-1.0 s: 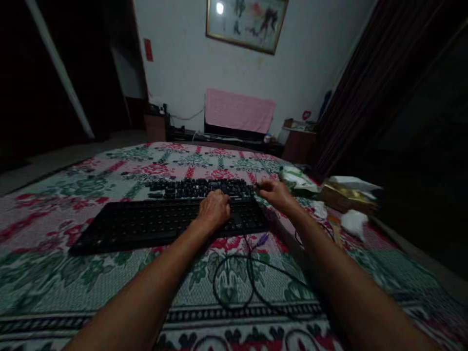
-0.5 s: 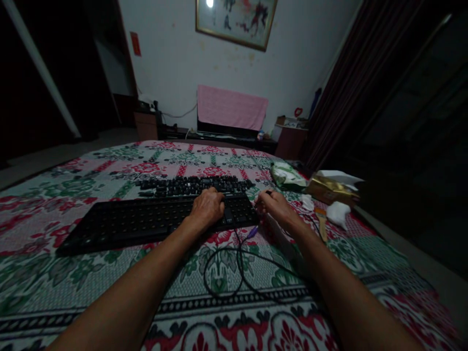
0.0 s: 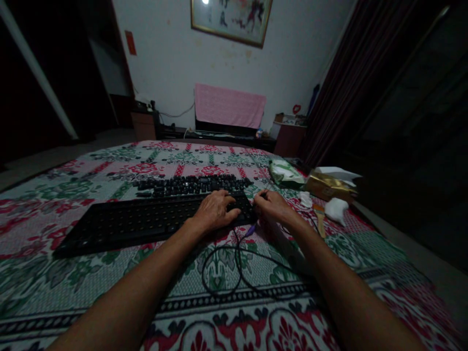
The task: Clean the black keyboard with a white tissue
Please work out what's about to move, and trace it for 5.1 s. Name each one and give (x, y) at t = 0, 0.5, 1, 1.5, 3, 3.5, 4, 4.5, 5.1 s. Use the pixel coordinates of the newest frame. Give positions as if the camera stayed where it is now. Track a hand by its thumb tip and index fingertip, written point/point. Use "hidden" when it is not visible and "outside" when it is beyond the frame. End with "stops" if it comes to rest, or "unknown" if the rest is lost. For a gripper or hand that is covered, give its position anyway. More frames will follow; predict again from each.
small black prying tool: (260, 197) (260, 198) (258, 198) (256, 199) (246, 189) (248, 191) (247, 188) (254, 186) (242, 198)
left hand: (238, 210)/(235, 204) (242, 221)/(238, 207) (243, 222)/(238, 209) (243, 222)/(238, 207) (243, 218)/(238, 204) (239, 210)/(234, 205) (236, 205)/(225, 207) (232, 208)/(229, 202) (233, 207)/(236, 187)
right hand: (256, 198)/(255, 202) (255, 200)/(255, 207) (254, 200)/(253, 201) (251, 201)/(250, 202) (241, 192)/(240, 196) (242, 192)/(240, 195) (242, 188)/(239, 193) (251, 186)/(247, 188) (235, 205)/(237, 206)

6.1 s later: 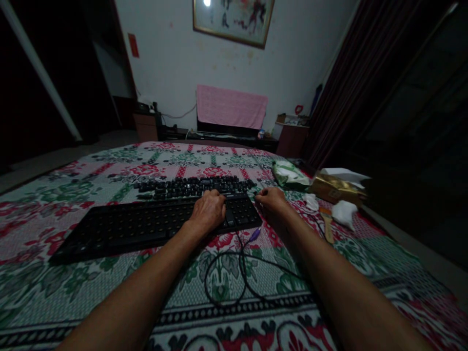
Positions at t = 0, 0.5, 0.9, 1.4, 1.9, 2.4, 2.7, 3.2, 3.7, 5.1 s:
right hand: (258, 198)/(258, 200) (254, 193)/(254, 192) (255, 193)/(254, 192) (255, 194)/(254, 192) (255, 194)/(254, 192) (256, 194)/(253, 191) (256, 194)/(253, 191) (255, 193)/(253, 190) (254, 194)/(253, 193) (257, 192)/(254, 189)

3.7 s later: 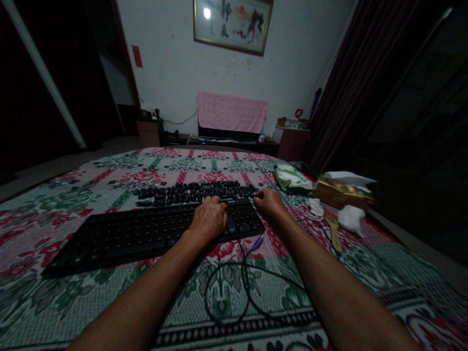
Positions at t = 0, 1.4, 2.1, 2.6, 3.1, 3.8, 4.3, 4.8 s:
small black prying tool: (260, 195) (260, 194) (261, 193) (265, 193) (270, 193) (270, 207) (271, 207) (263, 208)
left hand: (225, 211)/(224, 213) (225, 212)/(225, 213) (225, 211)/(225, 213) (224, 210)/(224, 211) (238, 220)/(231, 219) (238, 238)/(234, 219) stops
right hand: (256, 199)/(255, 198) (259, 197)/(256, 193) (260, 195)/(256, 192) (265, 180)/(258, 183) (263, 191)/(262, 191) (263, 212)/(261, 208) (261, 211)/(262, 213) (255, 212)/(255, 211)

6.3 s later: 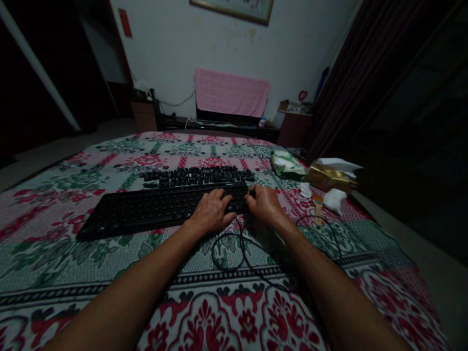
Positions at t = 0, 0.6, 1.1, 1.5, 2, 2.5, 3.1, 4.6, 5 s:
black keyboard: (168, 209) (168, 209) (168, 209) (168, 209) (168, 209) (168, 209) (168, 209) (175, 209) (177, 213)
small black prying tool: (252, 193) (255, 191) (251, 193) (252, 191) (252, 183) (252, 182) (245, 197) (259, 194) (260, 194)
black keycap: hidden hidden hidden hidden (238, 194) (231, 197) (233, 200) (253, 196) (255, 196)
left hand: (234, 215)/(231, 200) (234, 214)/(231, 200) (234, 215)/(231, 200) (235, 214)/(232, 200) (237, 206)/(236, 194) (230, 201)/(227, 203) (231, 204)/(231, 203) (216, 197)/(208, 194) (211, 197)/(211, 196)
right hand: (249, 195)/(249, 195) (251, 194)/(251, 196) (248, 195)/(247, 194) (251, 190)/(250, 190) (244, 183)/(244, 188) (247, 180)/(246, 181) (234, 203)/(236, 205) (255, 198)/(256, 199) (256, 197)/(257, 200)

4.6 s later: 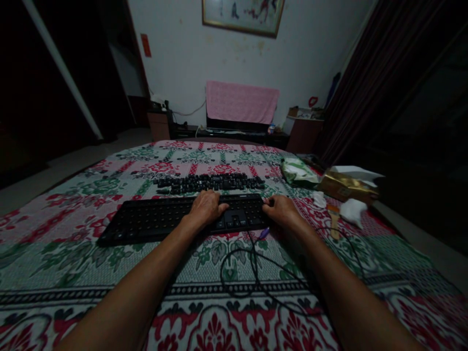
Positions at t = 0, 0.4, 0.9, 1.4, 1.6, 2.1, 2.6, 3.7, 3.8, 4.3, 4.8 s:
small black prying tool: (270, 203) (271, 202) (272, 201) (268, 190) (269, 189) (265, 189) (265, 188) (268, 186) (265, 190) (266, 202) (263, 209)
black keycap: (264, 205) (266, 204) (265, 202) (261, 190) (263, 189) (260, 187) (261, 187) hidden hidden hidden hidden
right hand: (266, 206)/(267, 208) (267, 206)/(268, 209) (267, 205)/(266, 205) (264, 193)/(261, 193) (264, 192)/(262, 191) (263, 191)/(260, 190) (264, 191)/(260, 188) (268, 176)/(265, 184) (265, 181)/(263, 187) (261, 211)/(259, 205) (258, 222)/(257, 218)

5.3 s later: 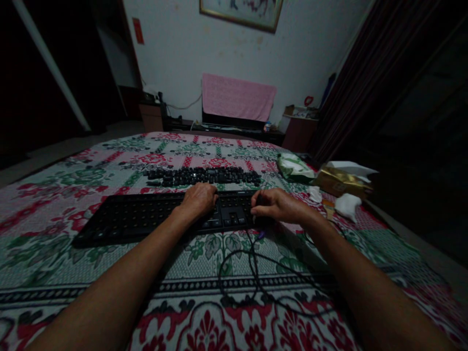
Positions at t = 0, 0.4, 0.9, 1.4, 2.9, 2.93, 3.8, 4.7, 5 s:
small black prying tool: (259, 201) (261, 199) (252, 204) (255, 204) (252, 201) (253, 201) (244, 201) (244, 191) (253, 186)
black keycap: hidden hidden hidden hidden hidden hidden (232, 212) (233, 199) (229, 195)
left hand: (216, 196)/(212, 198) (216, 196)/(212, 198) (216, 196)/(212, 198) (246, 233)/(234, 199) (239, 228)/(234, 196) (238, 229)/(234, 197) (230, 225)/(226, 193) (231, 204)/(234, 205) (228, 198)/(229, 197)
right hand: (253, 212)/(253, 208) (255, 207)/(255, 205) (251, 214)/(250, 211) (253, 210)/(253, 208) (250, 209)/(249, 206) (250, 209)/(249, 207) (240, 205)/(241, 203) (239, 193)/(240, 192) (251, 187)/(246, 189)

